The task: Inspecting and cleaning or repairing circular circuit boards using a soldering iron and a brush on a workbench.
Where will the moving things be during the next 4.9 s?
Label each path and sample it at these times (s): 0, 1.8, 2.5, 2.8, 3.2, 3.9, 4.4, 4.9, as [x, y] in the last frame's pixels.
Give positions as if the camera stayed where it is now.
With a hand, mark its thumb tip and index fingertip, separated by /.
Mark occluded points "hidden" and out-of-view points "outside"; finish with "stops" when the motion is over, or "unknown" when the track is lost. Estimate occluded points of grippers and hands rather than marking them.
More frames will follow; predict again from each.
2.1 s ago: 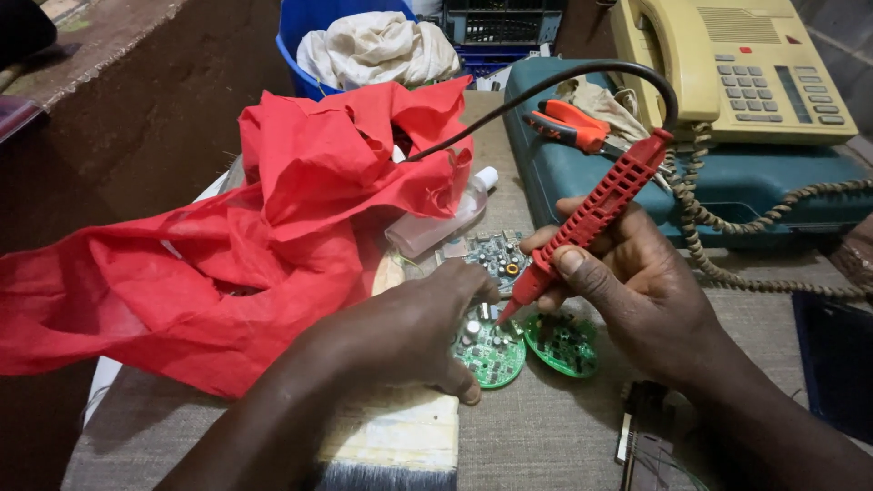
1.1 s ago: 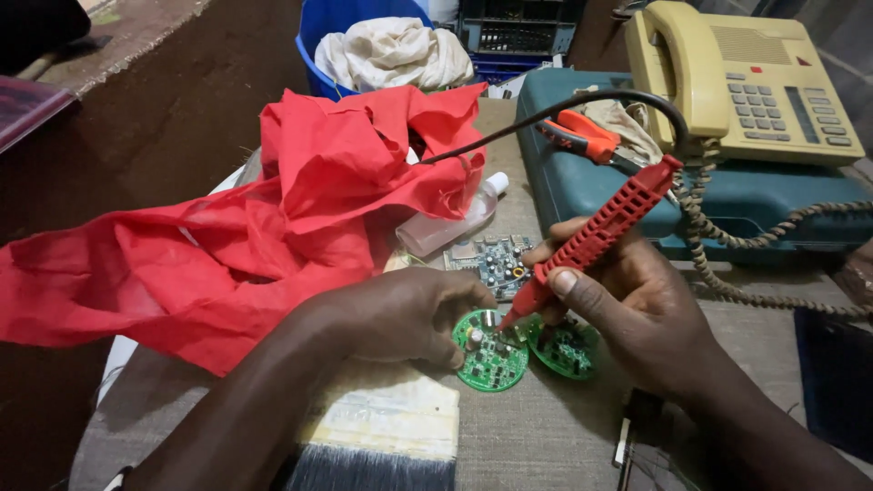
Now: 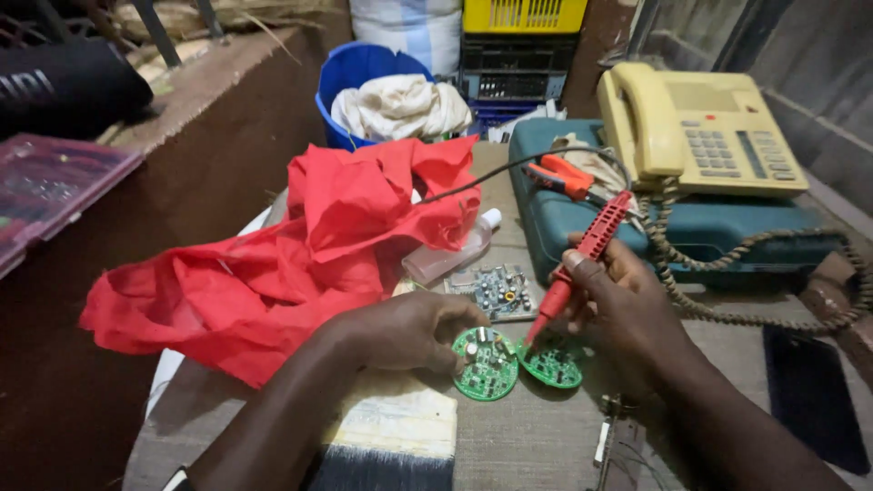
red soldering iron: [581, 263] [576, 278] [580, 289] [588, 275] [598, 259] [575, 265] [584, 257] [583, 262]
round green circuit board: [484, 364] [491, 362] [489, 367] [488, 365] [488, 365] [475, 346] stops
left hand: [462, 373]/[493, 330] [436, 222]/[423, 240] [497, 419]/[488, 345] [498, 417]/[488, 344] [494, 415]/[485, 343] [483, 396]/[490, 313] [464, 377]/[482, 311] [458, 355]/[480, 311]
right hand: [571, 257]/[573, 244] outside [564, 270]/[584, 308] [577, 265]/[574, 284] [587, 243]/[578, 264] [562, 268]/[548, 260] [560, 273]/[559, 247] [545, 283]/[553, 256]

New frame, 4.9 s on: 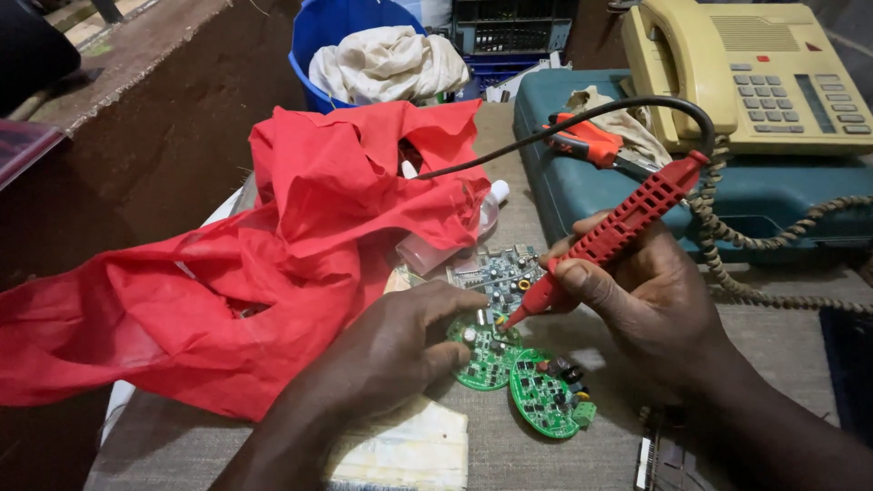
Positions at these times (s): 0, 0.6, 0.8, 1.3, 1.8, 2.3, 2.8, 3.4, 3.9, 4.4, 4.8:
red soldering iron: [608, 237] [597, 246] [593, 248] [592, 249] [590, 250] [590, 251] [589, 252] [591, 250] [591, 251] [593, 250] [593, 239]
right hand: [568, 269]/[576, 234] [549, 277]/[549, 257] [547, 279]/[548, 261] [544, 280]/[546, 260] [544, 281]/[545, 258] [539, 283]/[537, 270] [540, 282]/[536, 269] [541, 279]/[536, 270] [540, 280]/[534, 273] [548, 283]/[551, 255] [546, 281]/[555, 238]

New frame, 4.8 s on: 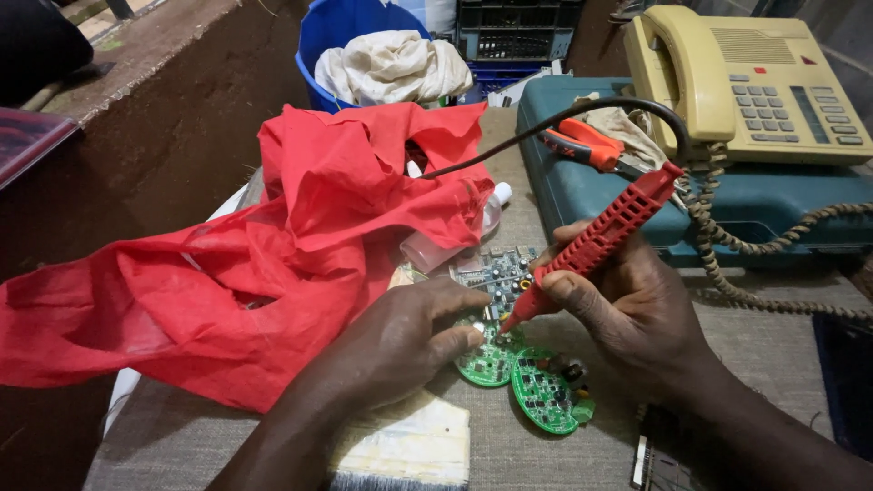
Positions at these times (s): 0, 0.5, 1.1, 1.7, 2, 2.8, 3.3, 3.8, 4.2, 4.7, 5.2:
red soldering iron: [596, 241] [592, 244] [588, 246] [588, 247] [589, 247] [588, 249] [589, 249] [591, 246] [587, 247] [626, 229] [634, 227]
right hand: [551, 280]/[560, 239] [543, 285]/[552, 245] [543, 285]/[549, 249] [544, 284]/[549, 248] [542, 285]/[548, 248] [544, 288]/[550, 246] [544, 285]/[550, 246] [545, 281]/[552, 242] [544, 283]/[551, 243] [606, 244]/[588, 212] [615, 238]/[597, 207]

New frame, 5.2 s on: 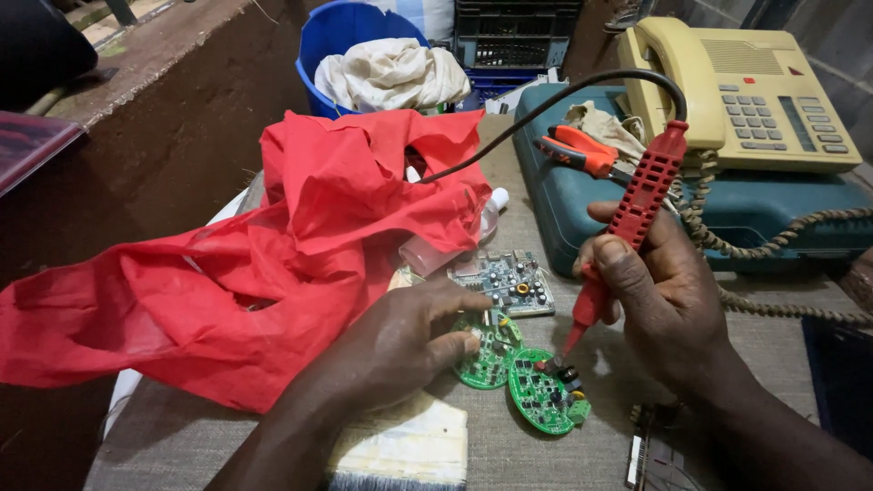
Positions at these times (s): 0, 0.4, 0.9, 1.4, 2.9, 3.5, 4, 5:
red soldering iron: [628, 232] [637, 229] [644, 230] [640, 236] [624, 237] [598, 242] [594, 244] [583, 252]
right hand: [609, 242]/[591, 212] [623, 238]/[600, 209] [631, 237]/[604, 207] [616, 247]/[592, 230] [596, 252]/[587, 229] [567, 275]/[562, 235] [563, 281]/[561, 239] [546, 291]/[548, 250]

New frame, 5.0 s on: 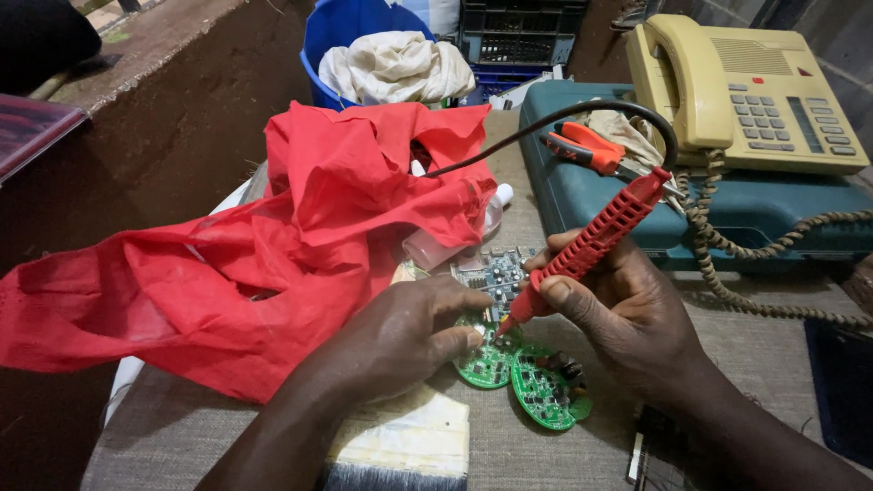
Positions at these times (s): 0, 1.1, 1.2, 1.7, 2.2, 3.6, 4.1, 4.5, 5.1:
red soldering iron: [588, 248] [589, 247] [584, 250] [618, 233] [626, 234] [610, 258] [604, 261] stops
round green circuit board: [487, 352] [487, 352] [486, 352] [489, 347] [511, 345] [511, 351] stops
left hand: [480, 342]/[494, 301] [480, 342]/[496, 302] [480, 342]/[496, 301] [480, 351]/[493, 301] [511, 389]/[506, 305] [515, 402]/[517, 316] stops
right hand: [550, 286]/[553, 246] [549, 286]/[550, 246] [549, 286]/[549, 247] [597, 256]/[585, 226] [605, 255]/[590, 232] [572, 300]/[574, 271] stops

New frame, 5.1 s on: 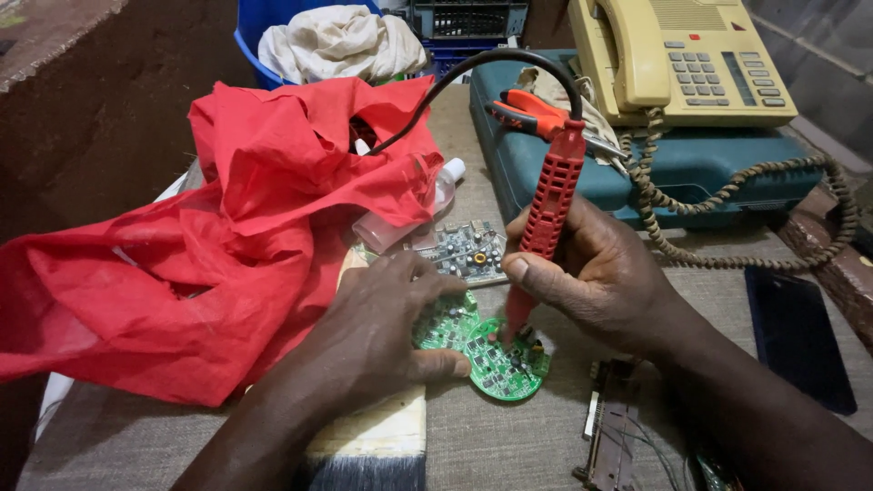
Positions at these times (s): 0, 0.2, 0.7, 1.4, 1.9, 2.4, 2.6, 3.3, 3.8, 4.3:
red soldering iron: [542, 226] [546, 224] [554, 222] [570, 224] [575, 225] [570, 242] [542, 264] [555, 256] stops
round green circuit board: [446, 323] [446, 323] [446, 324] [445, 323] [459, 310] stops
round green circuit board: [506, 361] [506, 361] [506, 361] [506, 361] [520, 365] [446, 257] [454, 260] [475, 269] stops
left hand: [469, 374]/[469, 290] [468, 372]/[470, 288] [470, 373]/[471, 287] [468, 370]/[468, 288] [519, 411]/[528, 362] [417, 246]/[423, 244] [435, 267]/[430, 254] [441, 286]/[454, 263] stops
right hand: [511, 270]/[513, 244] [516, 264]/[519, 241] [524, 258]/[524, 229] [536, 243]/[536, 242] [534, 236]/[536, 225] [523, 242]/[525, 255] [498, 274]/[503, 275] [518, 248]/[520, 264] stops

